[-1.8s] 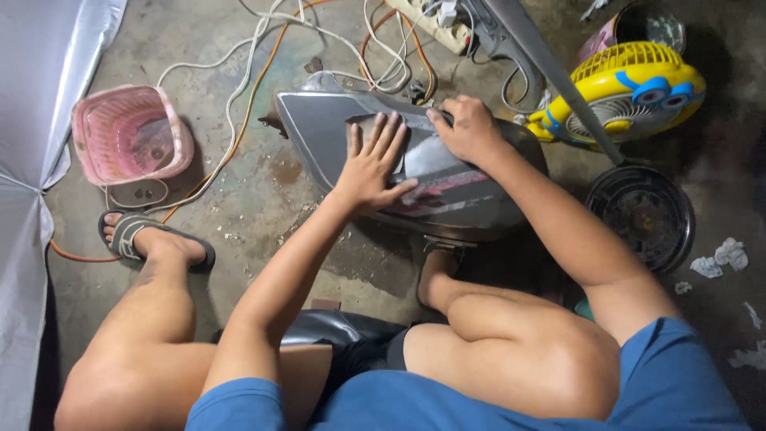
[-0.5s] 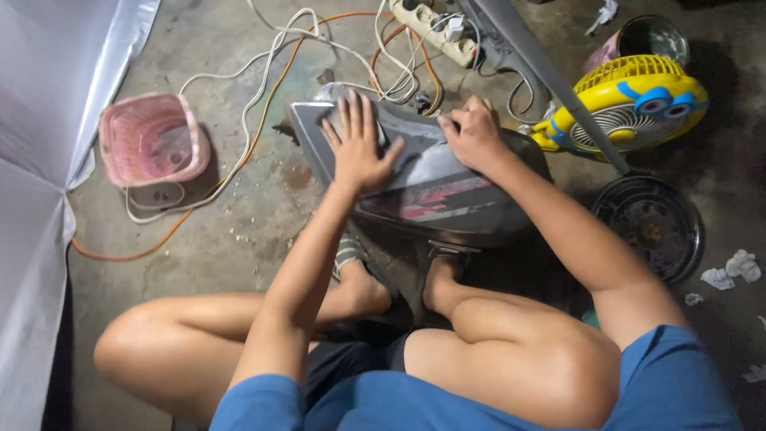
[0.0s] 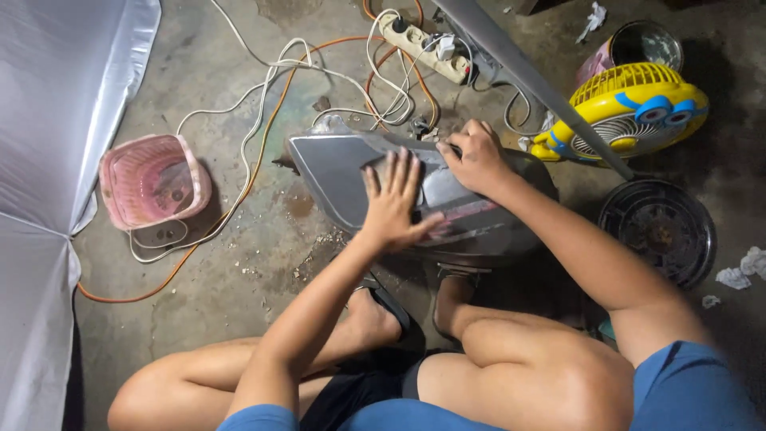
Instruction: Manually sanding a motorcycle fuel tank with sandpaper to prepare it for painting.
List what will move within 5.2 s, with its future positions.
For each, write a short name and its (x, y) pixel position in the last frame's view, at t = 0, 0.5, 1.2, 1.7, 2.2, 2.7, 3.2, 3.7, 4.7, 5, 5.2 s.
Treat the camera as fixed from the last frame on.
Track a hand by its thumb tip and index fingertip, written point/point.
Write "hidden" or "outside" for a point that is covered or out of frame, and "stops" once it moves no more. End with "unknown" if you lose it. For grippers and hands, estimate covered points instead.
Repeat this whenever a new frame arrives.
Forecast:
sandpaper sheet: (393, 182) (365, 155) (402, 192) (390, 184) (359, 160) (352, 156) (392, 187) (396, 202) (342, 162) (382, 191) (338, 161)
left hand: (444, 219)/(417, 160) (415, 176)/(383, 128) (452, 230)/(425, 173) (431, 218)/(414, 167) (408, 184)/(372, 136) (406, 177)/(367, 129) (440, 233)/(417, 169) (437, 243)/(420, 184) (388, 182)/(356, 139) (425, 229)/(404, 173) (392, 180)/(347, 137)

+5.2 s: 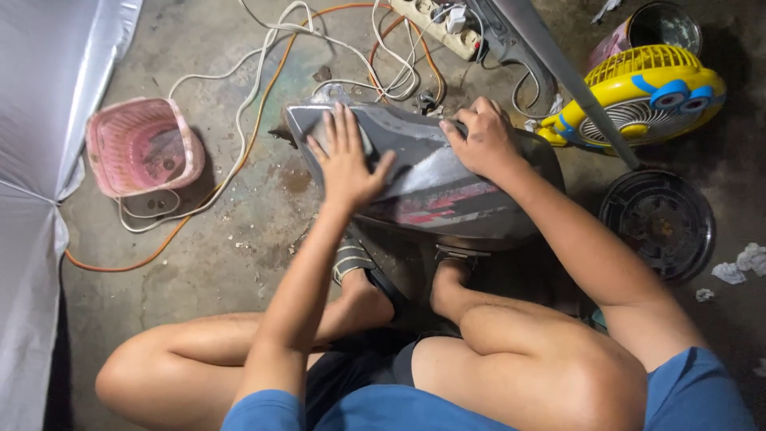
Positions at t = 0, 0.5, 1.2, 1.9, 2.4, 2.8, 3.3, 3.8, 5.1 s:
sandpaper sheet: (341, 134) (375, 154) (357, 143) (390, 172) (406, 188) (400, 197) (403, 192) (399, 196) (365, 146)
left hand: (397, 156)/(351, 108) (432, 188)/(396, 131) (405, 176)/(377, 122) (444, 210)/(410, 153) (456, 235)/(430, 172) (455, 233)/(422, 176) (457, 231)/(426, 173) (453, 231)/(421, 176) (419, 170)/(380, 122)

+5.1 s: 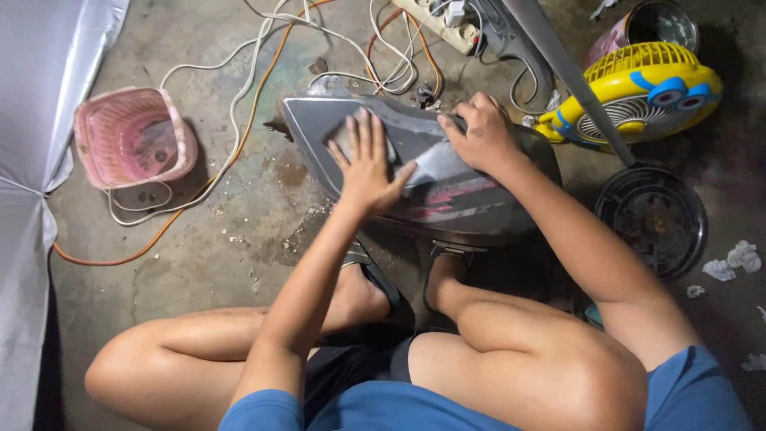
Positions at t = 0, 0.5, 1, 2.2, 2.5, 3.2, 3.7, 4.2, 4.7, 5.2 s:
sandpaper sheet: (361, 141) (390, 158) (390, 156) (389, 171) (353, 139) (351, 145) (342, 139) (349, 136) (393, 175) (384, 167)
left hand: (416, 166)/(378, 118) (441, 193)/(414, 139) (430, 191)/(414, 141) (442, 214)/(413, 154) (401, 169)/(371, 121) (398, 176)/(371, 128) (391, 166)/(359, 121) (401, 164)/(364, 116) (443, 219)/(413, 157) (437, 207)/(401, 147)

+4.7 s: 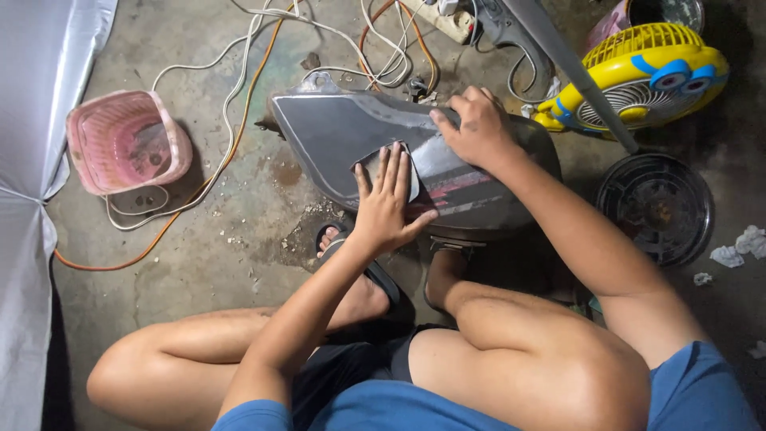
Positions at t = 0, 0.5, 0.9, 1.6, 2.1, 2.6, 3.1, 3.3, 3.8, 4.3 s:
sandpaper sheet: (387, 174) (377, 165) (384, 168) (361, 161) (335, 133) (377, 192) (380, 185) (336, 148) (329, 137) (326, 134)
left hand: (438, 217)/(406, 154) (432, 204)/(393, 144) (435, 202)/(397, 143) (421, 194)/(376, 140) (394, 156)/(344, 109) (426, 218)/(391, 166) (430, 212)/(395, 162) (388, 166)/(346, 127) (384, 156)/(337, 115) (380, 152)/(332, 110)

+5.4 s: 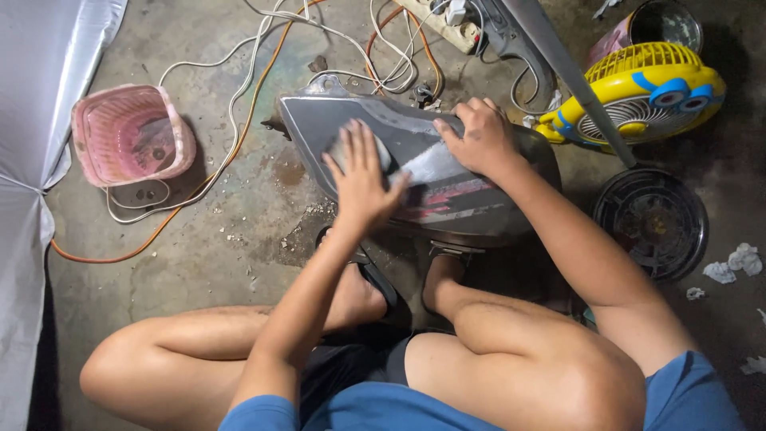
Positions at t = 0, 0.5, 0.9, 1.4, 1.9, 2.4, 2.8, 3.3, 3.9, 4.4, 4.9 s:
sandpaper sheet: (358, 150) (356, 146) (345, 138) (352, 133) (364, 142) (364, 143) (345, 130) (348, 133) (394, 169) (396, 174) (397, 175)
left hand: (410, 176)/(369, 128) (412, 172)/(367, 123) (398, 163)/(358, 117) (407, 156)/(361, 110) (423, 174)/(375, 120) (427, 180)/(377, 122) (408, 156)/(354, 109) (404, 156)/(358, 110) (453, 207)/(419, 150) (456, 221)/(418, 157) (456, 225)/(422, 160)

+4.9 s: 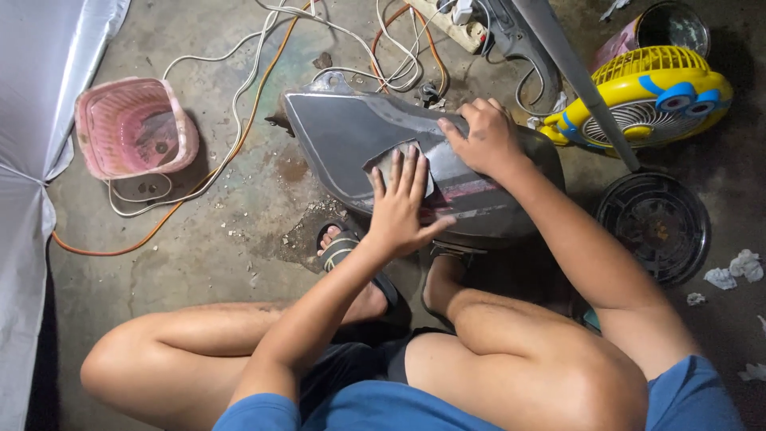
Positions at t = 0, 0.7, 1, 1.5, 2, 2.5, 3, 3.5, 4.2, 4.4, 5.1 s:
sandpaper sheet: (399, 172) (346, 128) (384, 159) (353, 135) (317, 122) (315, 109) (325, 108) (304, 90) (363, 118) (289, 85) (301, 81)
left hand: (457, 223)/(423, 158) (401, 158)/(362, 110) (432, 199)/(405, 142) (407, 166)/(368, 115) (368, 137)/(318, 101) (365, 123)/(322, 88) (373, 125)/(337, 86) (362, 106)/(311, 68) (412, 174)/(389, 105) (343, 108)/(294, 65) (363, 107)/(311, 59)
right hand: (442, 126)/(460, 116) (443, 125)/(461, 116) (446, 127)/(462, 115) (451, 121)/(468, 111) (455, 121)/(468, 113) (462, 118)/(475, 116) (459, 109)/(469, 109) (451, 105)/(465, 109) stops

